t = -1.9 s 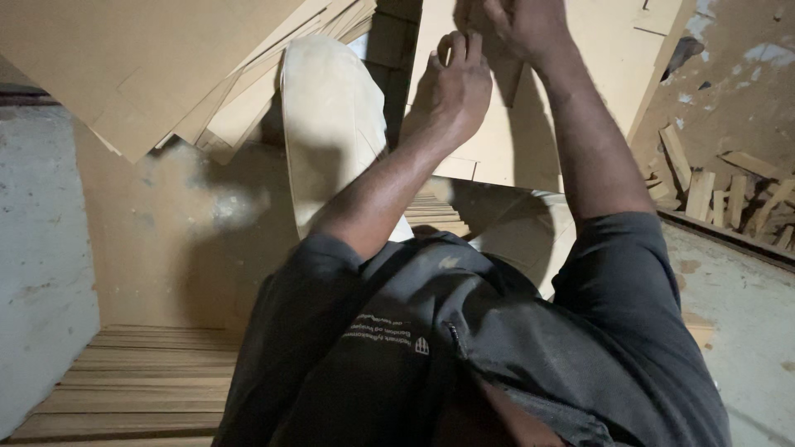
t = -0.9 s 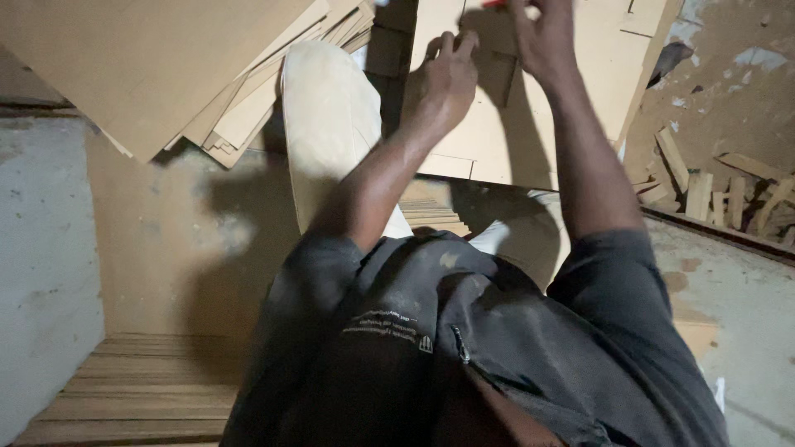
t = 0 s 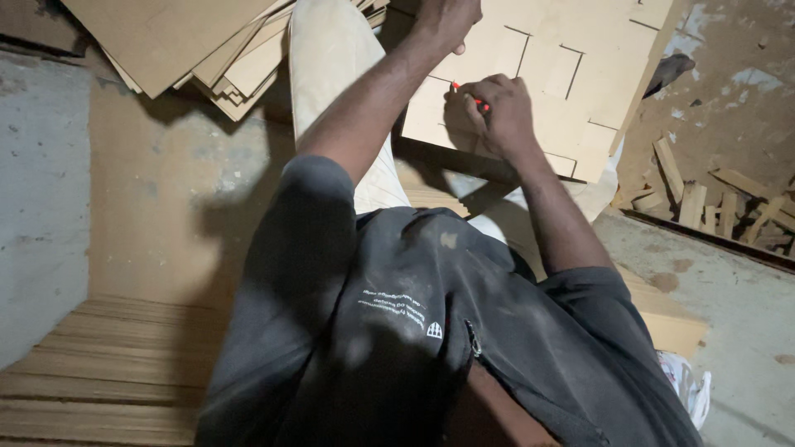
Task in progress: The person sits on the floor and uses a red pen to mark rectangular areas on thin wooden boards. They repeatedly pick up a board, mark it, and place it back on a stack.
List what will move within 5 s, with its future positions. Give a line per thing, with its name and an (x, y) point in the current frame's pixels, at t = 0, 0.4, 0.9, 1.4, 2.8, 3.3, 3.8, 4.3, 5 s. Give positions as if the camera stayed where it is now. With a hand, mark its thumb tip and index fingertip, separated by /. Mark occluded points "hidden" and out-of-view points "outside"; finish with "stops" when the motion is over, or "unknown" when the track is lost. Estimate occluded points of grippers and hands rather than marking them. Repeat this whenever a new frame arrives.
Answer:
red pen: (471, 98) (449, 103) (475, 89) (452, 156) (541, 43) (532, 39) (534, 79) (581, 60) (582, 57)
left hand: (460, 38)/(462, 33) (460, 44)/(461, 35) (459, 49)/(463, 35) (467, 77)/(474, 60) (469, 51)/(481, 16) (466, 49)/(483, 6) (464, 59)/(480, 6) (491, 79)/(526, 74) (490, 113)/(529, 73)
right hand: (460, 100)/(455, 93) (442, 106)/(435, 101) (461, 91)/(463, 88) (445, 152)/(441, 151) (536, 37)/(528, 35) (530, 38)/(523, 32) (533, 74)/(524, 79) (585, 56)/(577, 50) (584, 59)/(575, 55)

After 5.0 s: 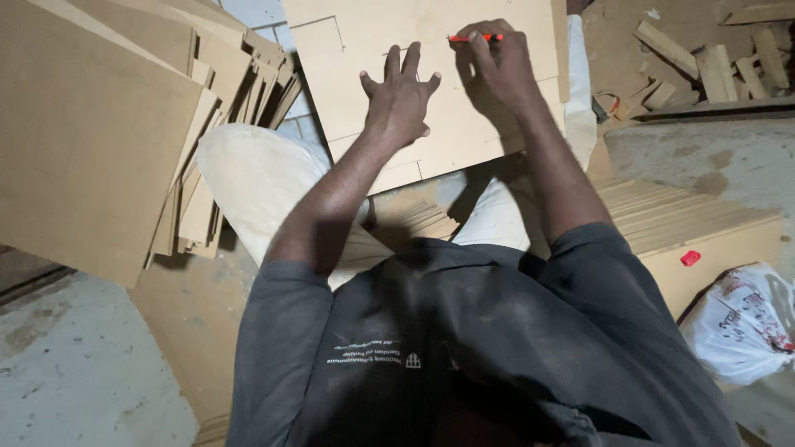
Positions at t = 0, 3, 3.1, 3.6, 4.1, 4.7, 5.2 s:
red pen: (476, 37) (570, 12) (573, 48) (577, 88) (578, 102) (548, 159) (530, 155)
right hand: (478, 39)/(468, 38) outside/(576, 3) (572, 38)/(561, 51) (570, 85)/(563, 84) (572, 99)/(575, 106) (535, 158)/(534, 158) (521, 163)/(520, 162)

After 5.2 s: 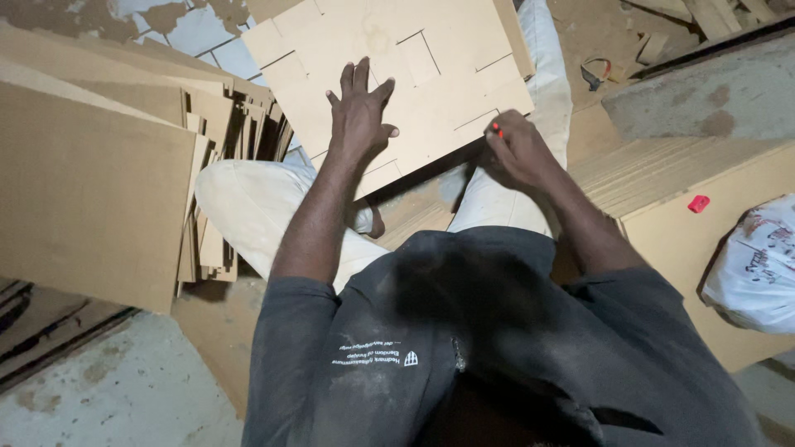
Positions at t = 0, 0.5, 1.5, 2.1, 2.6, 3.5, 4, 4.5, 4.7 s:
red pen: (496, 127) (432, 123) (635, 83) (586, 116) (582, 111) (587, 107) (490, 118) (437, 111) (433, 86)
wooden template with rectangular cutouts: (388, 67) (395, 72) (569, 38) (511, 48) (512, 64) (521, 63) (433, 68) (404, 63) (387, 64)
thin plain wooden board: (390, 67) (390, 75) (282, 114) (95, 220) (81, 192) stops
thin plain wooden board: hidden hidden (381, 94) (381, 94) (381, 94) (394, 85) (411, 61) (403, 57) (401, 42)
left hand: (397, 137)/(390, 83) (295, 108)/(304, 122) (208, 193)/(202, 177) (117, 234)/(131, 219) (327, 151)/(290, 125) (349, 150)/(325, 122) (312, 138)/(322, 138) (289, 105)/(268, 105) (296, 74)/(274, 85)
right hand: (488, 136)/(489, 136) (455, 165)/(425, 98) (598, 142)/(623, 82) (549, 168)/(561, 120) (543, 164)/(562, 117) (548, 158)/(566, 109) (479, 182)/(476, 126) (455, 156)/(436, 109) (423, 129)/(418, 81)

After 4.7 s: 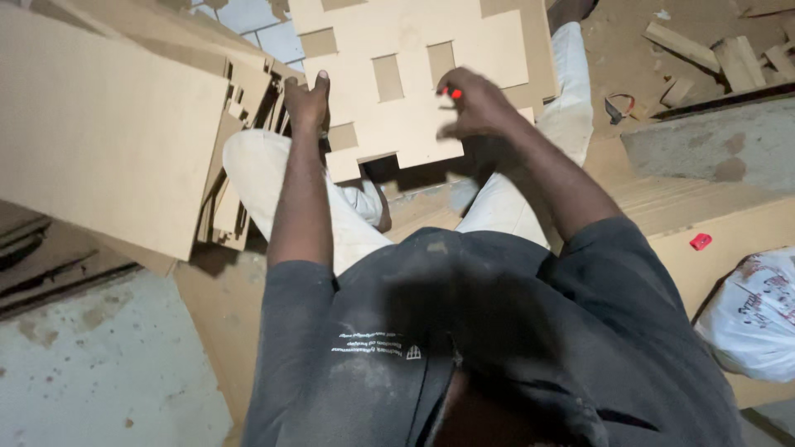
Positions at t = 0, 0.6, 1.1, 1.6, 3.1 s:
red pen: (452, 93) (540, 29) (588, 52) (572, 60) (535, 43)
wooden template with rectangular cutouts: (414, 68) (416, 58) (436, 31) (439, 20) (421, 58)
thin plain wooden board: (429, 47) (414, 41) (435, 34) (437, 24) (419, 58)
left hand: (327, 64)/(306, 71) (328, 46)/(306, 46) (318, 56)/(267, 30) (329, 51)/(299, 40) (362, 89)/(336, 89)
right hand: (437, 132)/(439, 87) (496, 26)/(520, 6) (556, 25)/(586, 12) (528, 18)/(556, 7) (491, 60)/(527, 40)

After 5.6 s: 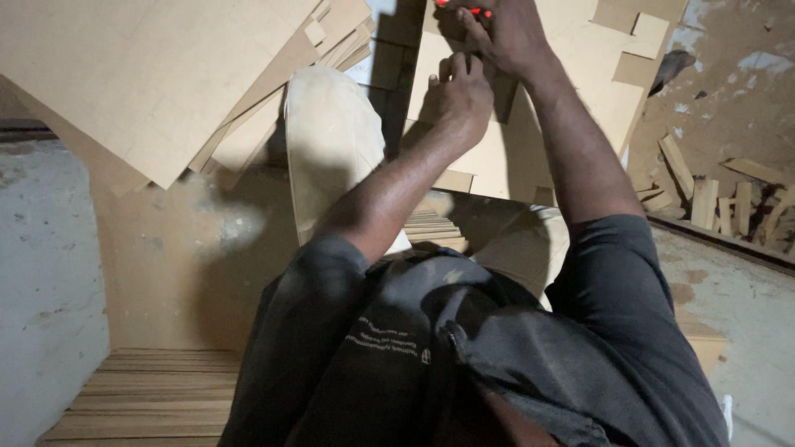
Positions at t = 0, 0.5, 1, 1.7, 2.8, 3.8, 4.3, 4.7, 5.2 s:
red pen: hidden (468, 18) outside (451, 148) (464, 145) (488, 200) (530, 113) (543, 105) (520, 100)
left hand: (472, 112)/(470, 92) (471, 110)/(470, 91) (473, 101)/(474, 79) (441, 95)/(455, 68) (464, 59)/(466, 46) (472, 100)/(467, 81) (465, 108)/(475, 49) (466, 112)/(476, 44) (461, 120)/(476, 45)

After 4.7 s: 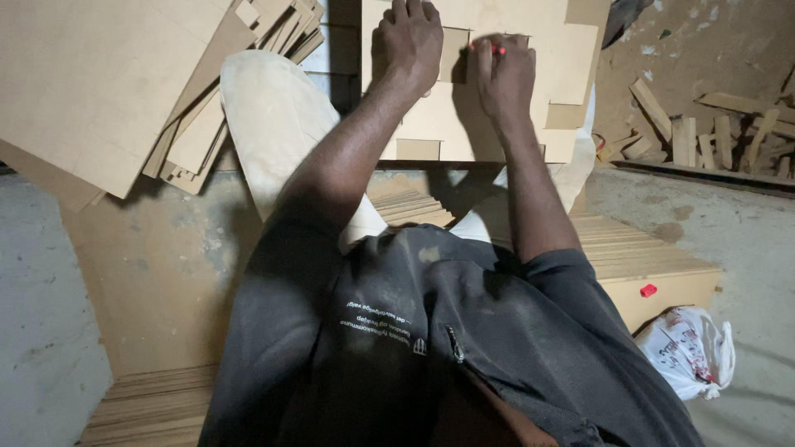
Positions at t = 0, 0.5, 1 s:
red pen: (489, 48) (466, 47) (517, 60)
left hand: (421, 74)/(416, 1) (415, 82)/outside (419, 58)/(442, 4)
right hand: (483, 47)/(477, 48) (465, 42)/(458, 40) (523, 53)/(508, 52)

